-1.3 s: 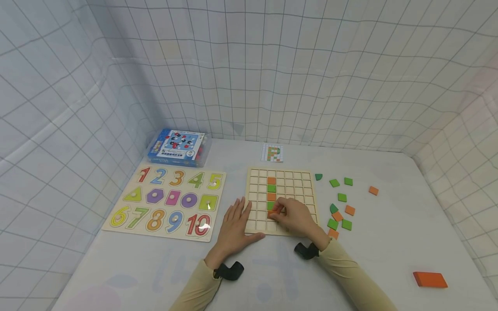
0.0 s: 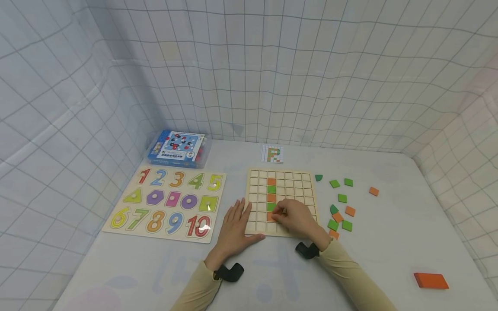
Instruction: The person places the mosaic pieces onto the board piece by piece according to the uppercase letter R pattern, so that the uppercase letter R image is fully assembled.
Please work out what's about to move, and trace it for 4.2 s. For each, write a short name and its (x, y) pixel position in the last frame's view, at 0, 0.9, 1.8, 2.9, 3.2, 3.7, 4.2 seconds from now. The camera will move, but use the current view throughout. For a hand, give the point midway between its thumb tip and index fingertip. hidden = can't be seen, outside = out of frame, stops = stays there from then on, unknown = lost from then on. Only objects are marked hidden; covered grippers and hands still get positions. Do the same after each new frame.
right hand: (265, 217) (272, 207) (318, 172) (328, 184) stops

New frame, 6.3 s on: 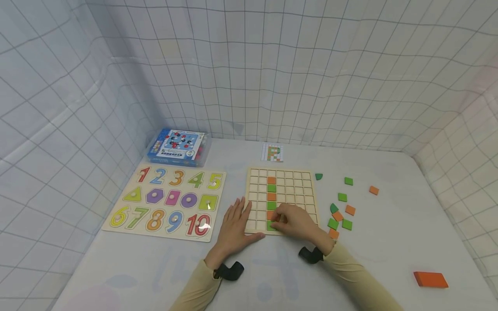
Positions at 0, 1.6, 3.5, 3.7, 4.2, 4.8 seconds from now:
green square tile: (349, 181) hidden (348, 182) (348, 182) (347, 182) (329, 176)
right hand: (264, 224) (314, 172) (339, 182) (340, 183) (339, 183) (323, 178)

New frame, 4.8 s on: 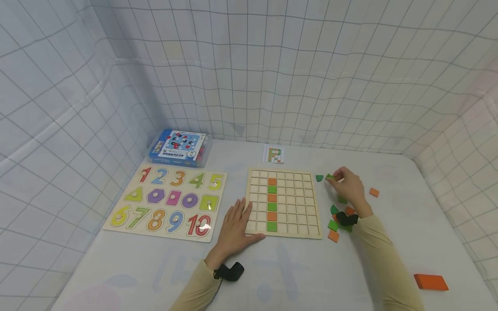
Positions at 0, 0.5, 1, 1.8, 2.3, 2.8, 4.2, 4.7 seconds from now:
green square tile: (330, 178) (299, 175) (283, 180) stops
right hand: (323, 179) (292, 176) (277, 179) (275, 181) (275, 182) (277, 182) (350, 170) (363, 179)

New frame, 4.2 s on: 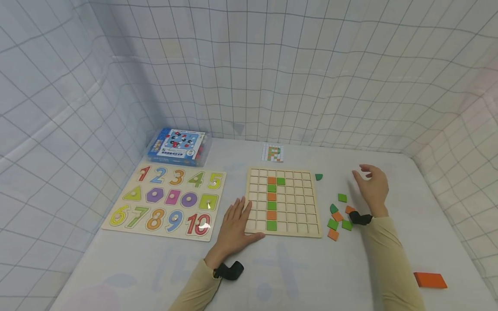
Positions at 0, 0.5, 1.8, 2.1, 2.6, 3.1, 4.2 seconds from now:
orange square tile: hidden hidden (372, 190) (373, 191) (370, 191) (351, 181) (294, 182)
right hand: (349, 169) (362, 178) (365, 190) (365, 192) (362, 192) (344, 182) (285, 182)

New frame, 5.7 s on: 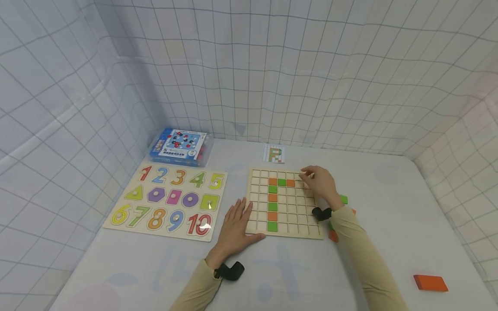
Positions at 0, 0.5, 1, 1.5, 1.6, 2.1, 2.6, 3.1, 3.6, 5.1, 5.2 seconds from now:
dark green quarter-circle tile: (320, 178) (320, 178) (319, 178) (319, 179) (319, 179) (319, 179) (322, 178) (315, 175) (301, 179) (299, 183) (299, 183)
right hand: (292, 173) (313, 169) (315, 175) (314, 177) (313, 177) (314, 179) (314, 178) (308, 175) (294, 180) (291, 185) (291, 184)

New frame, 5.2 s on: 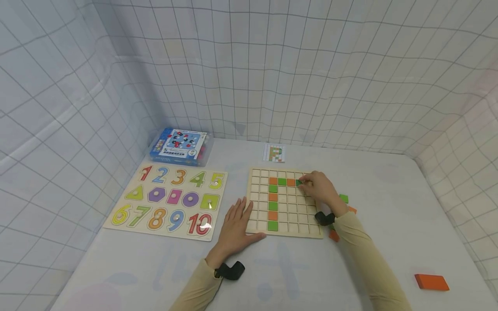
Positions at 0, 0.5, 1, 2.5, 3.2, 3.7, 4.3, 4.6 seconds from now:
green square tile: (344, 199) (344, 199) (344, 199) (344, 199) (341, 197) (317, 193) (302, 191) (300, 191)
right hand: (292, 183) (312, 173) (329, 182) (334, 200) (331, 198) (309, 194) (296, 189) (294, 189)

